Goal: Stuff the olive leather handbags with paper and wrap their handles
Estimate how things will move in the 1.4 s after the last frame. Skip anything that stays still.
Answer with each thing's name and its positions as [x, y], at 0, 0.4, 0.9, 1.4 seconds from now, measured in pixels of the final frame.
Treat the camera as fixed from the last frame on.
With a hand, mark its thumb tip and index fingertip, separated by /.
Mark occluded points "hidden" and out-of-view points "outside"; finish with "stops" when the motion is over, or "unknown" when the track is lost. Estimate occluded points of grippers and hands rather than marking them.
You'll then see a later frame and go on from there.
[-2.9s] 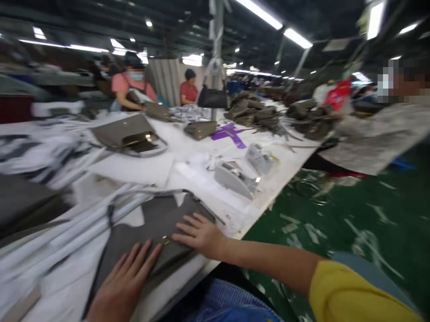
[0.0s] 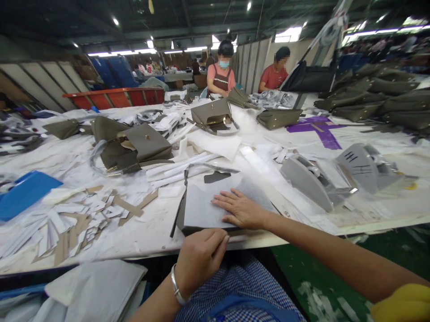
left hand: [226, 235]/[230, 232] [219, 210]/[220, 194] [219, 211]/[220, 195] [224, 216]/[223, 203]
right hand: [222, 220]/[212, 202] [227, 210]/[221, 195] [230, 209]/[225, 208] [229, 209]/[220, 202]

